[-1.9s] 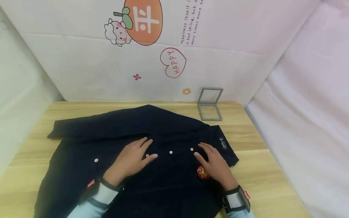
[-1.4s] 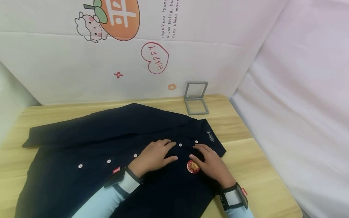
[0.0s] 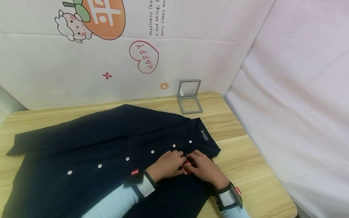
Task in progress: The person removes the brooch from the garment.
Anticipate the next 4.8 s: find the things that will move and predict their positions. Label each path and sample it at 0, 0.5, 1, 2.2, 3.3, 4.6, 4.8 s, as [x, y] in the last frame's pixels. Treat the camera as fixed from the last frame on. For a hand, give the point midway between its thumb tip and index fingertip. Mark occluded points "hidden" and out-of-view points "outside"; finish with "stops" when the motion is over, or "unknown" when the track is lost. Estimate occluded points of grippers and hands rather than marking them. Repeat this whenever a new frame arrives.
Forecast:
right hand: [188, 162] [188, 163] [194, 167] [190, 165] [191, 167] [187, 164] [187, 163]

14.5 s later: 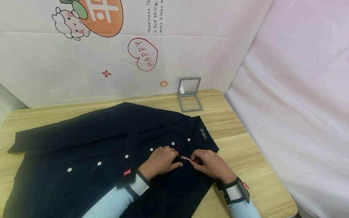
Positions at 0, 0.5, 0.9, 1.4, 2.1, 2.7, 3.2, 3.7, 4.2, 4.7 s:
round red and gold brooch: [186, 158] [187, 159] [188, 158] [188, 159] [190, 160] [189, 160] [179, 159] [162, 158] [144, 157] [145, 156]
left hand: [183, 162] [183, 162] [183, 162] [183, 162] [182, 163] [180, 164] [172, 160] [157, 155] [143, 155] [145, 156]
right hand: [195, 163] [196, 163] [196, 163] [197, 163] [199, 162] [197, 162] [188, 160] [171, 159] [154, 157] [154, 156]

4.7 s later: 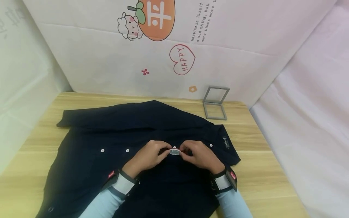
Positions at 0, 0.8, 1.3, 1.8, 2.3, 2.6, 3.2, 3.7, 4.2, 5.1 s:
round red and gold brooch: [175, 151] [166, 128] [164, 124] [163, 123] [165, 124] stops
left hand: [175, 151] [164, 129] [162, 125] [160, 124] [162, 124] [163, 125] stops
right hand: [183, 153] [179, 138] [175, 125] [169, 124] stops

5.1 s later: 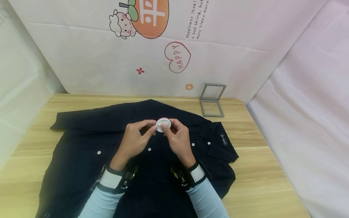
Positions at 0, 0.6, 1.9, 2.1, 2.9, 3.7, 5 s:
round red and gold brooch: [163, 125] [163, 124] [162, 125] [159, 127] [147, 139] [155, 148] [182, 122]
left hand: [161, 126] [161, 126] [160, 126] [157, 127] [146, 141] [154, 152] [173, 144]
right hand: [165, 123] [166, 123] [164, 125] [164, 129] [161, 140] [161, 148] [188, 123]

